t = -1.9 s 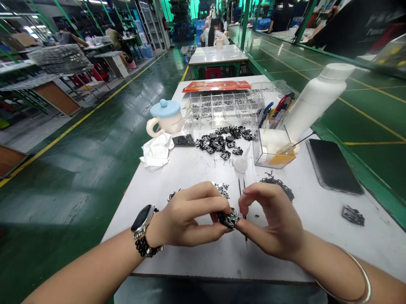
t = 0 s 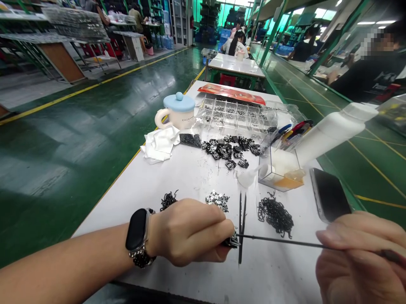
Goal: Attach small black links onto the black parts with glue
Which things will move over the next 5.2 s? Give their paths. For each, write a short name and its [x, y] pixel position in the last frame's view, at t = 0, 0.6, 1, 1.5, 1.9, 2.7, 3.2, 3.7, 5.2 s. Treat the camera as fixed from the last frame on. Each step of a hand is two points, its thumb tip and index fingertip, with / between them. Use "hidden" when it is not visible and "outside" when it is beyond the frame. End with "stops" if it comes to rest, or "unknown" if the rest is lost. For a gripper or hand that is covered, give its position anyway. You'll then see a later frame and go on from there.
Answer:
black and silver part: [232, 241] [233, 237] [230, 232] [229, 216] [239, 229] [253, 256] [248, 255] [240, 258] [252, 244]
thin glue applicator stick: hidden hidden [379, 177] [331, 173] [311, 171] stops
left hand: [227, 247]/[234, 235] [225, 241]/[231, 230] [222, 234]/[229, 225] [235, 221]/[233, 220] [246, 230]/[234, 228] [253, 269]/[251, 244] [255, 286]/[252, 262] [236, 255]/[250, 253] [231, 243]/[261, 228]

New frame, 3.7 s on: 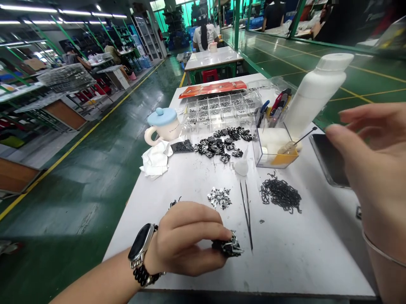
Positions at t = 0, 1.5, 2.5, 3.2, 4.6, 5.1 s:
black and silver part: [228, 246] [236, 231] [233, 241] [234, 246] [260, 293] [250, 298]
left hand: [228, 244]/[235, 239] [223, 234]/[236, 215] [240, 257]/[239, 233] [240, 260]/[242, 243] outside/[266, 261] unknown

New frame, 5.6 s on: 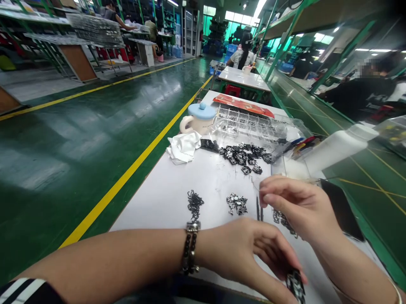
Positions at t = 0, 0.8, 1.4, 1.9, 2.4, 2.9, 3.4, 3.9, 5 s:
black and silver part: [296, 285] [287, 244] [273, 242] [284, 225] [285, 228] [286, 231] [289, 236] [286, 234] [289, 234]
left hand: outside/[299, 268] [284, 259]/[302, 239] [267, 242]/[285, 241] [288, 236]/[288, 216] [289, 238]/[289, 219] [288, 245]/[293, 221] [292, 248]/[297, 229] [289, 246]/[294, 226] [292, 242]/[294, 225]
right hand: [264, 196]/[264, 192] [291, 215]/[286, 210] [276, 217]/[277, 223] [306, 217]/[304, 218] [302, 221]/[293, 224] [302, 229]/[296, 232] [304, 229]/[301, 228] [302, 225]/[294, 226] [303, 222]/[292, 224]

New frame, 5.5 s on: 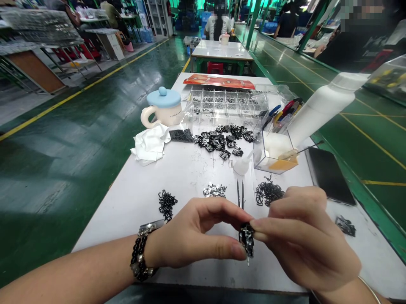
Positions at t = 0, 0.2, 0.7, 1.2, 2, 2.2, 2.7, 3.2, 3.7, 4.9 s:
black and silver part: [247, 240] [247, 240] [247, 247] [246, 245] [251, 268] [251, 272] [242, 238] [233, 211] [230, 205] [199, 165]
left hand: [245, 260]/[255, 223] [246, 261]/[255, 224] [247, 272]/[257, 231] [245, 269]/[254, 226] [249, 297]/[274, 266] [246, 301]/[275, 270] [236, 241]/[256, 224] [231, 214]/[243, 199] [227, 206]/[240, 193] [192, 166]/[205, 160]
right hand: [266, 222]/[257, 228] [265, 223]/[258, 227] [265, 226]/[258, 229] [263, 228]/[255, 231] [249, 266]/[241, 260] [249, 272]/[242, 262] [306, 226]/[286, 198] [268, 204]/[263, 205] [270, 204]/[269, 209] [196, 229]/[195, 228]

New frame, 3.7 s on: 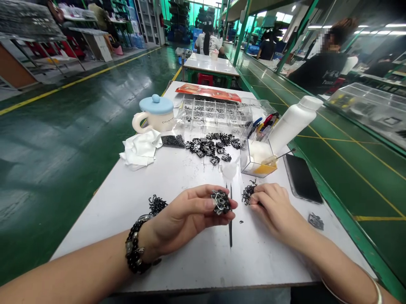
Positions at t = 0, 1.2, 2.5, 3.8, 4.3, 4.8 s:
black and silver part: [220, 203] [192, 168] [215, 192] stops
small black link: hidden [181, 232] [222, 196] [225, 198] hidden hidden
left hand: [217, 204]/[229, 193] [187, 169]/[198, 163] [217, 193]/[217, 187] [219, 195]/[220, 192] [219, 195]/[222, 194] [217, 192]/[219, 191]
right hand: [255, 205]/[254, 209] [187, 232]/[186, 232] [227, 193]/[229, 199] [228, 195]/[232, 204] [227, 195]/[232, 203] [224, 194]/[227, 201]

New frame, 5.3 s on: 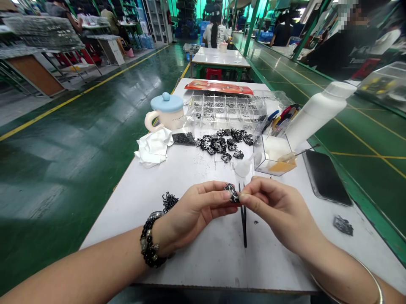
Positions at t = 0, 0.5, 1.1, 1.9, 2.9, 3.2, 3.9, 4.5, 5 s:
black and silver part: [232, 193] [232, 193] [231, 192] [233, 193] [229, 185] [223, 183] [223, 187] [244, 214] [247, 210]
left hand: [234, 194]/[235, 192] [234, 194]/[236, 192] [233, 192]/[236, 190] [233, 194]/[235, 190] [228, 187]/[232, 181] [229, 183]/[226, 177] [223, 190]/[226, 180] [245, 221]/[253, 207] [236, 229]/[239, 184]
right hand: [239, 195]/[242, 202] [240, 196]/[242, 202] [240, 195]/[239, 198] [249, 197]/[241, 195] unknown

